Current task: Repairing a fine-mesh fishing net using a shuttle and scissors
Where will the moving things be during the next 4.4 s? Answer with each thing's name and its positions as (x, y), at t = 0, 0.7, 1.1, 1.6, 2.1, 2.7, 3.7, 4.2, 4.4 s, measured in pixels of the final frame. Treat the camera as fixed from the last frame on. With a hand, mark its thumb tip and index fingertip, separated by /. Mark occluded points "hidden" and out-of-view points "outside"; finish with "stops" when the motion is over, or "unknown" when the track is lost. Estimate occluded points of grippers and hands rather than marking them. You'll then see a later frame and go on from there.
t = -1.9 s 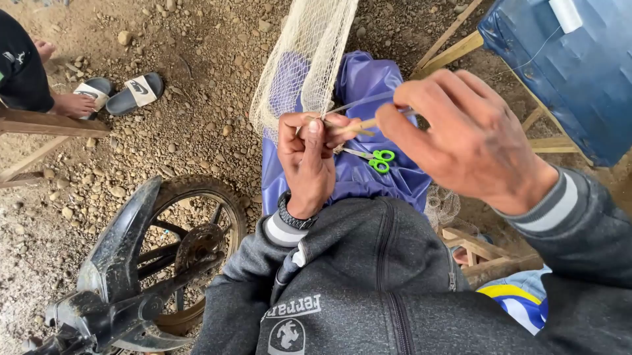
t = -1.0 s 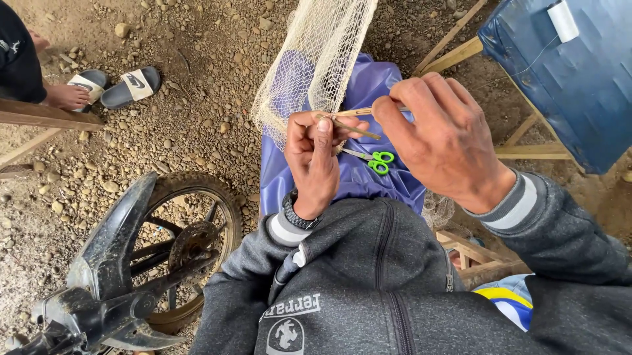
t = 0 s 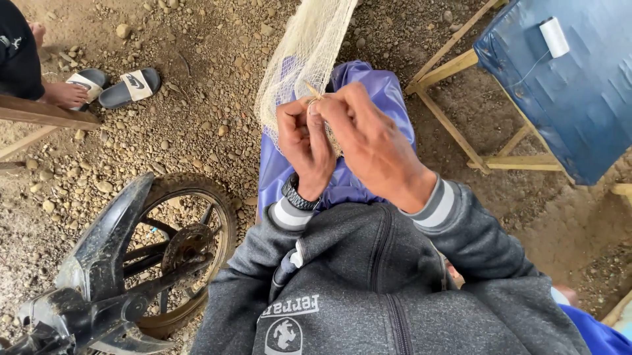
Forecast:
long wooden netting shuttle: (336, 116) (322, 113) (321, 27) (378, 41) (377, 65) (383, 78) (383, 86) (364, 114) (361, 138)
left hand: (308, 110)/(313, 108) (308, 115)/(307, 110) (326, 123)/(328, 113) (308, 121)/(316, 115) (311, 123)/(319, 119) (315, 122)/(323, 119) (318, 122)/(322, 118) (324, 118)/(325, 113) (322, 120)/(328, 114)
right hand: (336, 112)/(323, 112) (306, 64)/(333, 93) outside/(330, 9) (349, 86)/(356, 91) (348, 105)/(357, 102) (362, 109)/(359, 96) (355, 120)/(343, 118) (344, 164)/(343, 167) (365, 172)/(344, 149)

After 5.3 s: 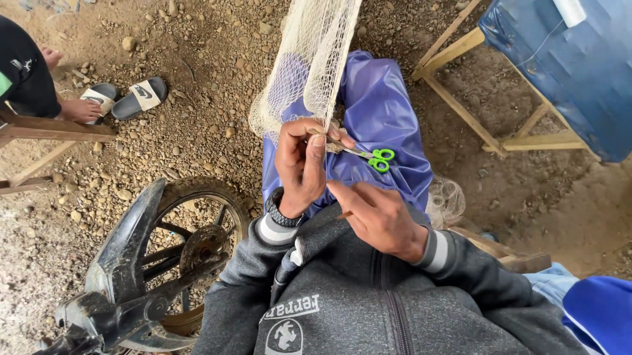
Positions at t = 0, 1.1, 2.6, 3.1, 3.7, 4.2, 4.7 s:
cream fine-mesh fishing net: (310, 65) (304, 36) (302, 36) (300, 39) (303, 53) (298, 60) (298, 60)
long wooden netting shuttle: hidden (385, 211) hidden hidden (453, 64) (422, 55) (411, 59)
short thin mesh gauge stick: (336, 143) (335, 111) (353, 89) (354, 90) (357, 110) stops
left hand: (321, 135)/(325, 131) (311, 108)/(313, 100) (328, 84)/(330, 82) (334, 87)/(334, 73) (339, 110)/(338, 96) (343, 112)/(342, 105) (340, 110)/(341, 105)
right hand: (342, 195)/(324, 180) (355, 205)/(327, 187) (374, 111)/(387, 87) (374, 93)/(363, 89) (377, 77)/(412, 88) (377, 75)/(386, 85) (358, 80)/(378, 84)

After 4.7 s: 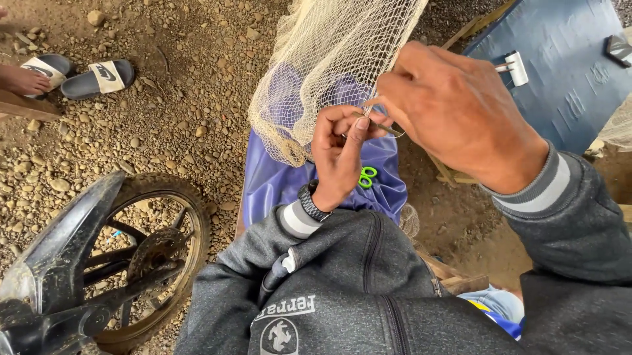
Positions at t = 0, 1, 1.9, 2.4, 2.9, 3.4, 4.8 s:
long wooden netting shuttle: (439, 85) (286, 220) (286, 249) (424, 76) (417, 77) (407, 85) (415, 82)
short thin mesh gauge stick: (375, 124) (369, 126) (368, 132) (368, 136) (369, 136) (368, 139) (369, 144)
left hand: (361, 121)/(362, 116) (348, 117)/(346, 112) (341, 124)/(344, 120) (339, 119)/(346, 119) (339, 120)/(345, 121) (338, 123)/(345, 122) (339, 127)/(347, 125)
right hand: (385, 95)/(405, 102) (245, 231)/(236, 237) (272, 267)/(276, 259) (384, 86)/(397, 99) (389, 77)/(397, 98) (381, 90)/(387, 101) (385, 82)/(392, 92)

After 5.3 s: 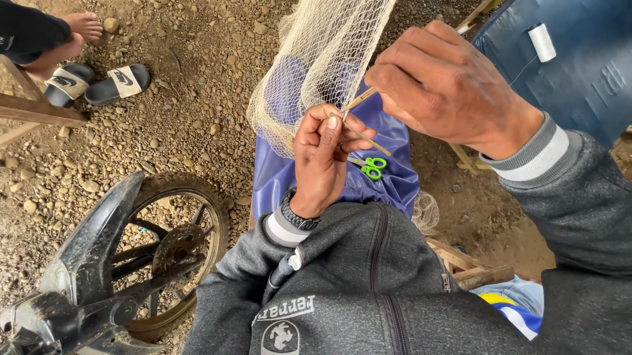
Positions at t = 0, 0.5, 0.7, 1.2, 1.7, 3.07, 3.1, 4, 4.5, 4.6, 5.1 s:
cream fine-mesh fishing net: (317, 64) (315, 64) (317, 63) (326, 59) (333, 72) (316, 61) (316, 61) (318, 57) (329, 69) (333, 76) (313, 63)
long wooden netting shuttle: (403, 70) (380, 90) (368, 96) (244, 282) hidden (408, 73) (408, 74) (354, 109) (250, 245) (235, 266) (286, 212)
short thin mesh gauge stick: (364, 138) (363, 140) (362, 141) (360, 143) (352, 160) (365, 135) (366, 136) (356, 146) (351, 152) (352, 162) (345, 132)
left hand: (333, 120)/(340, 118) (336, 131)/(337, 126) (333, 133)/(334, 124) (329, 139)/(332, 132) (335, 166)/(330, 157) (333, 121)/(338, 119) (333, 121)/(338, 119) (331, 137)/(332, 123) (332, 153)/(334, 146) (335, 163)/(335, 158) (307, 131)/(314, 124)
right hand: (373, 76)/(378, 80) (337, 135)/(313, 113) (322, 126)/(327, 125) (246, 277)/(228, 286) (246, 263)/(223, 269) (372, 74)/(389, 93) (372, 74)/(390, 93) (310, 125)/(330, 120) (221, 277)/(220, 276) (226, 276)/(213, 278) (230, 273)/(230, 284)

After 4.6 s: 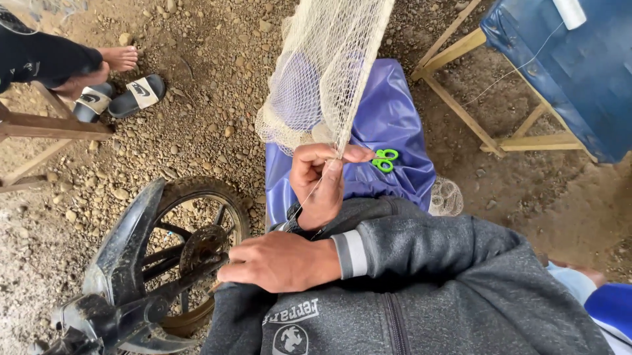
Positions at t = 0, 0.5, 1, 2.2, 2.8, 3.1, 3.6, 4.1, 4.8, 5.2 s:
cream fine-mesh fishing net: (324, 75) (304, 63) (297, 54) (278, 75) (305, 42) (305, 50) (311, 52) (320, 58) (323, 67) (311, 42)
long wooden netting shuttle: (247, 266) (290, 213) (346, 143) (306, 89) (372, 67) (373, 68) (371, 95) (373, 162) (375, 223) (446, 238)
short thin mesh gauge stick: (351, 160) (343, 130) (337, 107) hidden hidden hidden hidden (350, 133) (350, 143) (350, 116)
left hand: (333, 162)/(333, 157) (304, 132)/(311, 124) (302, 111)/(304, 106) (314, 116)/(311, 108) (314, 129)/(316, 117) (315, 131)/(319, 118) (322, 126)/(327, 117) (328, 129)/(335, 126) (330, 139)/(336, 137) (318, 107)/(323, 103)
right hand: (239, 277)/(226, 279) (236, 275)/(237, 286) (341, 144)/(340, 144) (271, 19)/(305, 53) (320, 100)/(315, 114) (325, 114)/(332, 116) (335, 124)/(313, 117) (360, 186)/(351, 171) (354, 209)/(330, 198) (375, 133)/(376, 113)

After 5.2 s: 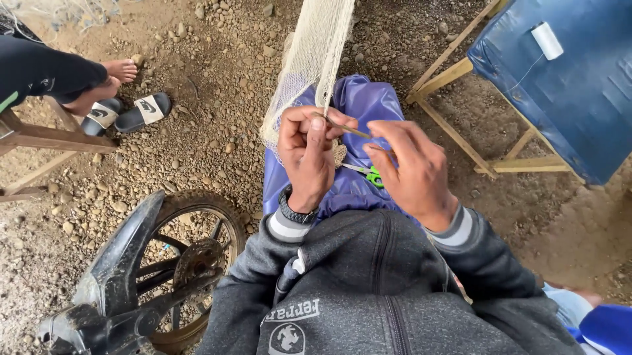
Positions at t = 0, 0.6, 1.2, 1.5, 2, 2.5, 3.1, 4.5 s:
long wooden netting shuttle: (434, 242) (434, 245) (435, 180) (436, 143) (437, 74) (417, 75) (406, 70) hidden
short thin mesh gauge stick: (345, 127) (345, 118) (342, 107) (340, 102) (365, 118) (358, 121) (353, 121) (340, 136)
left hand: (316, 118)/(320, 115) (326, 109)/(327, 112) (355, 113)/(339, 108) (312, 91)/(323, 91) (349, 115)/(352, 111) (348, 120)/(349, 116) (339, 119)/(344, 113) (321, 140)/(325, 132)
right hand: (368, 143)/(369, 125) (363, 126)/(354, 118) (314, 57)/(322, 51) (382, 78)/(405, 99) (387, 71)/(406, 86) (374, 88)/(381, 88) (366, 74)/(375, 83) (231, 247)/(236, 249)

